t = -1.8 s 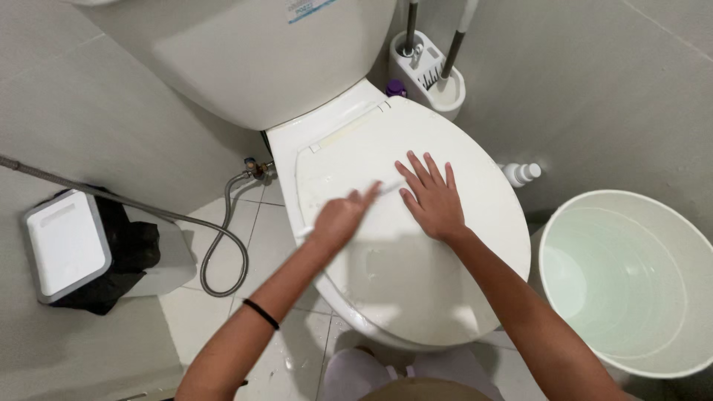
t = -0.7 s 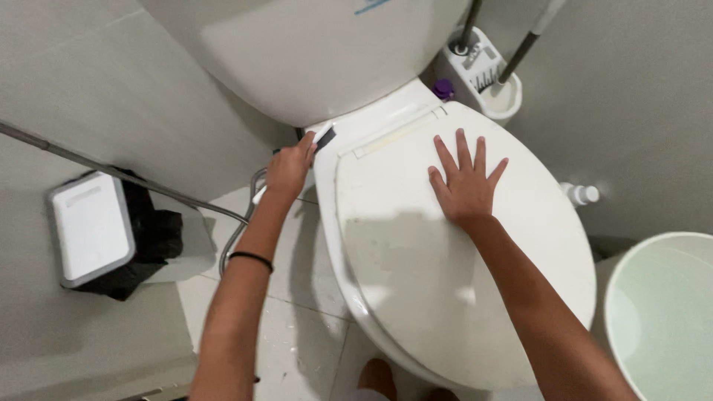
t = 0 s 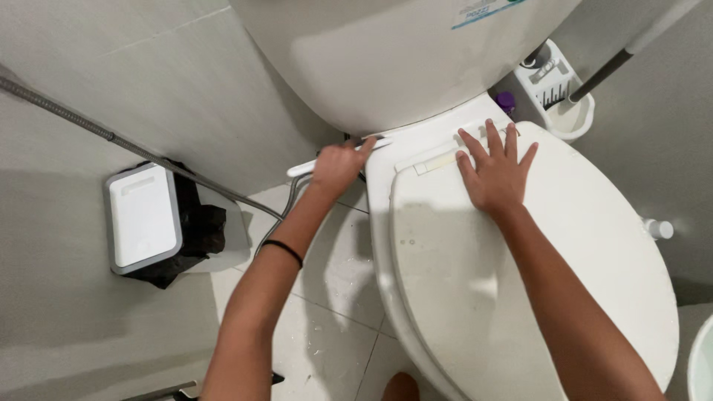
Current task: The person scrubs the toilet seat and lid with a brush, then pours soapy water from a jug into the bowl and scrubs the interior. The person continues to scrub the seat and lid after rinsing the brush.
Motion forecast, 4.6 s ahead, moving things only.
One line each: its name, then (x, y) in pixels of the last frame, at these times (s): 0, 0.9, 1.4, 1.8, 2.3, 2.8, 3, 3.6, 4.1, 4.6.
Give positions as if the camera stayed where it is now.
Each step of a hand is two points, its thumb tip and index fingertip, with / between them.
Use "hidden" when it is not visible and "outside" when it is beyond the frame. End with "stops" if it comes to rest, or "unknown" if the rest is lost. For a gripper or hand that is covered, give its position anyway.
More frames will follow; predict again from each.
white scrub brush with dark bristles: (340, 157) (337, 161) (332, 165) (338, 165) (360, 191) (389, 170) (382, 148) (372, 149) (434, 121) (413, 133)
left hand: (355, 158)/(374, 137) (343, 158)/(367, 135) (337, 162)/(363, 139) (349, 160)/(365, 138) (363, 182)/(366, 176) (396, 174)/(395, 151) (391, 151)/(392, 127) (357, 161)/(386, 136) (423, 136)/(440, 107) (406, 142)/(425, 115)
right hand: (459, 157)/(462, 133) (447, 150)/(454, 133) (446, 150)/(452, 132) (445, 149)/(455, 130) (446, 161)/(461, 136) (452, 173)/(460, 140) (452, 173)/(459, 141) (454, 167)/(462, 138) stops

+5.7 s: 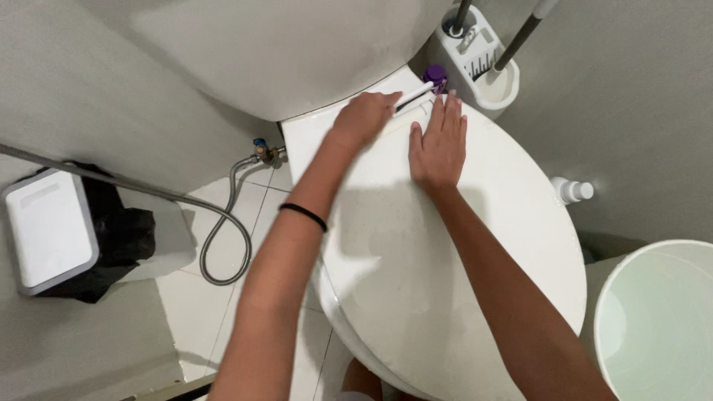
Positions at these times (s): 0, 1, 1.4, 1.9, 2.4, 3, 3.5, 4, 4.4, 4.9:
white scrub brush with dark bristles: (385, 109) (315, 142) (409, 108) (298, 158) (375, 118) (363, 136) (314, 160) (335, 147) (394, 126) (319, 168)
left hand: (391, 107)/(397, 94) (324, 142)/(335, 130) (412, 107)/(421, 97) (305, 162)/(314, 146) (380, 122)/(388, 110) (364, 146)/(372, 122) (319, 166)/(327, 139) (326, 158)/(348, 127) (378, 138)/(401, 106) (319, 175)/(329, 147)
right hand: (415, 123)/(440, 95) (420, 120)/(447, 95) (417, 121)/(446, 94) (417, 118)/(444, 93) (420, 118)/(446, 92) (430, 126)/(440, 98) (428, 148)/(438, 117) stops

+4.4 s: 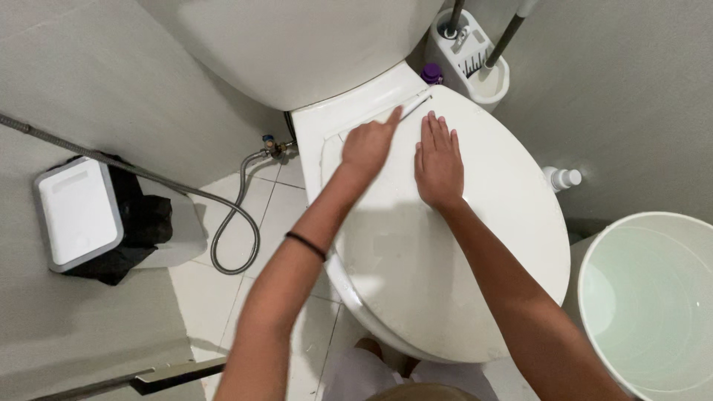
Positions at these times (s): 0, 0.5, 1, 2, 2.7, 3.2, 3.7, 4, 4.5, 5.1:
white scrub brush with dark bristles: (390, 123) (321, 162) (341, 158) (393, 203) (374, 177) (420, 199) (451, 211) (326, 194) (300, 167) (294, 214)
left hand: (375, 134)/(395, 104) (322, 168)/(330, 142) (343, 163)/(347, 141) (386, 206)/(391, 183) (372, 187)/(373, 161) (392, 209)/(415, 174) (415, 215)/(441, 183) (328, 204)/(324, 179) (295, 175)/(295, 146) (283, 221)/(290, 187)
right hand: (419, 145)/(426, 117) (421, 145)/(428, 117) (420, 146)/(427, 118) (474, 165)/(460, 139) (495, 173)/(480, 146) (494, 173)/(481, 146) (495, 173)/(485, 146) (492, 170)/(487, 142) (344, 187)/(347, 150) (345, 172)/(345, 140)

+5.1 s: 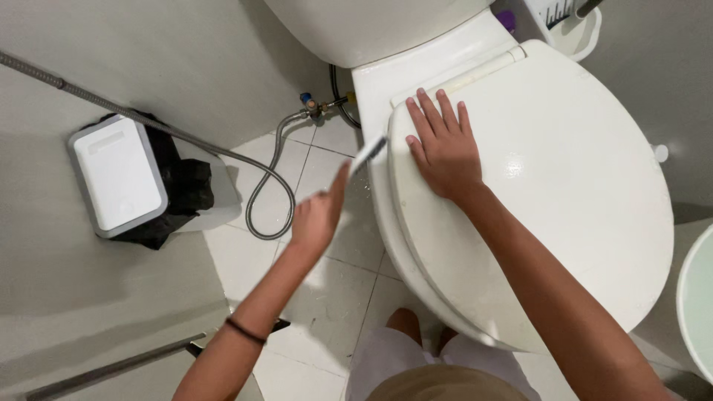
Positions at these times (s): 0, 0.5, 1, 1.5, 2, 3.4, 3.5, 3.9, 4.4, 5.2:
white scrub brush with dark bristles: (343, 182) (342, 127) (344, 131) (368, 94) (347, 103) (334, 108) (334, 108) (329, 114) stops
left hand: (329, 189)/(340, 151) (329, 146)/(340, 106) (332, 151)/(346, 109) (373, 96)/(381, 74) (352, 105)/(355, 84) (345, 109)/(340, 88) (344, 109)/(340, 88) (341, 113)/(336, 93) (338, 115)/(334, 97) (337, 118)/(334, 99)
right hand: (409, 137)/(412, 98) (407, 134)/(408, 96) (403, 132)/(401, 94) (401, 132)/(400, 94) (398, 131)/(397, 92) (398, 125)/(396, 91) stops

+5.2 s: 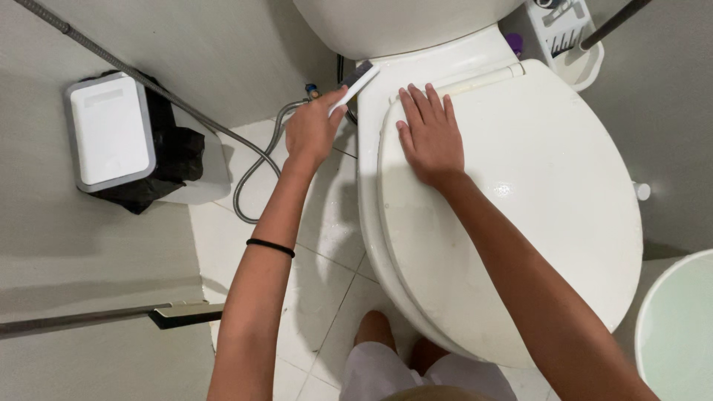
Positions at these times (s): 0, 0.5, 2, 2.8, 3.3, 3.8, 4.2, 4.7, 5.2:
white scrub brush with dark bristles: (333, 108) (375, 102) (430, 79) (409, 67) (460, 67) (459, 69) (413, 85) (345, 114) (422, 148)
left hand: (341, 110)/(341, 91) (382, 105)/(388, 84) (422, 82)/(445, 55) (411, 75)/(424, 54) (452, 76)/(469, 54) (473, 68)/(469, 54) (422, 91)/(417, 77) (352, 119)/(348, 112) (418, 148)/(405, 178)
right hand: (401, 122)/(404, 91) (399, 122)/(405, 90) (475, 103)/(491, 73) (473, 102)/(488, 71) (471, 97)/(487, 70) (482, 87)/(497, 62) (482, 86)/(495, 62) (484, 88)/(498, 64) (483, 127)/(504, 93)

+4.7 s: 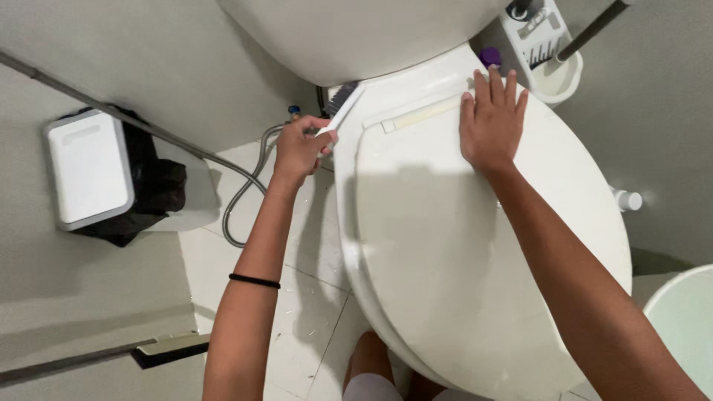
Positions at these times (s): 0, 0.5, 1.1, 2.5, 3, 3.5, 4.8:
white scrub brush with dark bristles: (329, 130) (405, 162) (439, 203) (390, 140) (391, 137) (397, 130) (584, 203)
left hand: (335, 135)/(331, 127) (400, 162)/(391, 192) (432, 197)/(411, 207) (403, 143)/(374, 165) (400, 139)/(376, 160) (403, 136)/(378, 156) (595, 212)/(557, 208)
right hand: (467, 97)/(479, 72) (467, 137)/(487, 102) (492, 188)/(508, 151) (482, 251)/(573, 213) (456, 205)/(555, 162) (529, 147)/(538, 115) (676, 314)/(654, 291)

